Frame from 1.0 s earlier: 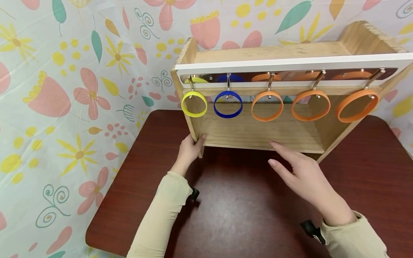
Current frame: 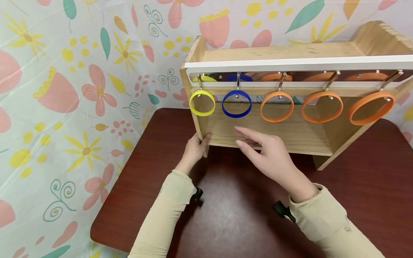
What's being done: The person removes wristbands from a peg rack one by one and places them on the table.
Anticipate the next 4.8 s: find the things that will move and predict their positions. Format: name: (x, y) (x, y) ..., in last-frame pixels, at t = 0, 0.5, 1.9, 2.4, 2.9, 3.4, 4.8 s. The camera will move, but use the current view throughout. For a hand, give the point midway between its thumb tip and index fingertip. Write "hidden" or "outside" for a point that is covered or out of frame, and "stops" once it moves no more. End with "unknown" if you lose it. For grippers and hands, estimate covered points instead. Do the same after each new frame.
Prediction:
yellow wristband: (202, 102) (202, 102) (201, 104) (201, 104) (198, 108) (207, 125) (227, 157)
right hand: (242, 136) (226, 128) (214, 116) (213, 115) (216, 115) (225, 129) (243, 162)

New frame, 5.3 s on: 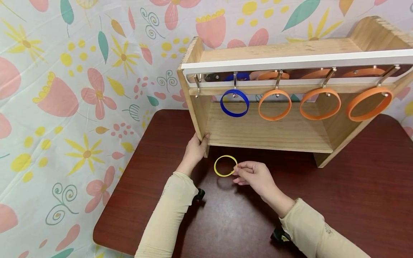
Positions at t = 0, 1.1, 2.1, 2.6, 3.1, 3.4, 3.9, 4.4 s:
yellow wristband: (226, 166) (223, 176) (223, 178) stops
right hand: (242, 170) (238, 178) (239, 183) (239, 183) (240, 181) (242, 176) (245, 170) (245, 166)

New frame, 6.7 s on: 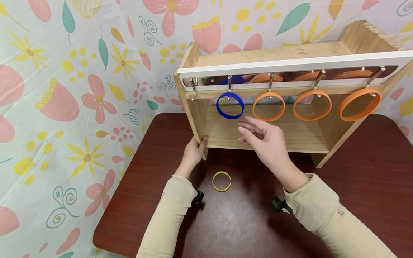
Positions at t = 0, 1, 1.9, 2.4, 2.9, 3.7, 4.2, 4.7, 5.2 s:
blue wristband: (230, 105) (228, 108) (229, 110) (229, 114) (231, 119) (237, 131) (240, 136) (244, 140) (244, 144)
right hand: (247, 124) (243, 121) (246, 119) (248, 121) (250, 126) (256, 137) (260, 142) (263, 146) (264, 150)

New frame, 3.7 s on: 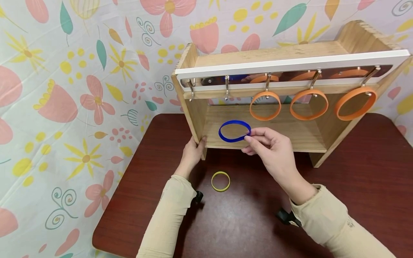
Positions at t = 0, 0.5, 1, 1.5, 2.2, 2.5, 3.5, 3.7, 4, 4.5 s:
blue wristband: (235, 131) (239, 136) (242, 140) (243, 144) (243, 151) (243, 154) (244, 164) (244, 166) (244, 169) (245, 173)
right hand: (253, 137) (258, 142) (261, 145) (262, 150) (261, 155) (260, 158) (261, 168) (261, 170) (261, 173) (261, 177)

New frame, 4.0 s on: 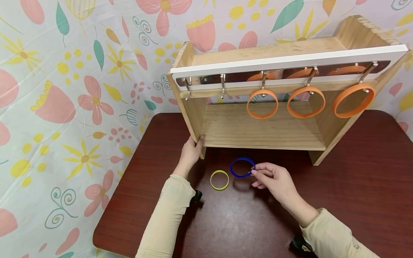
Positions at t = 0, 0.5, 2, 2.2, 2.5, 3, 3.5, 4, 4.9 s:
blue wristband: (243, 168) (243, 172) (241, 182) stops
right hand: (259, 172) (259, 176) (257, 184) (256, 185) (256, 185) (256, 185) (256, 185) (257, 184) (257, 181)

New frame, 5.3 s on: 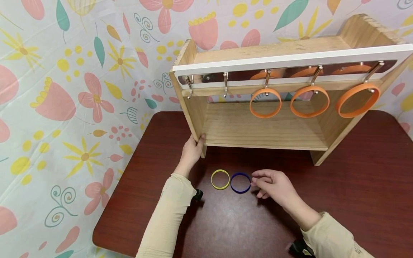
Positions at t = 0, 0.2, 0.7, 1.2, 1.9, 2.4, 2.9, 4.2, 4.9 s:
right hand: (260, 178) (261, 177) (262, 175) (263, 173) (266, 167) (267, 162) (269, 158) (275, 138) (278, 125)

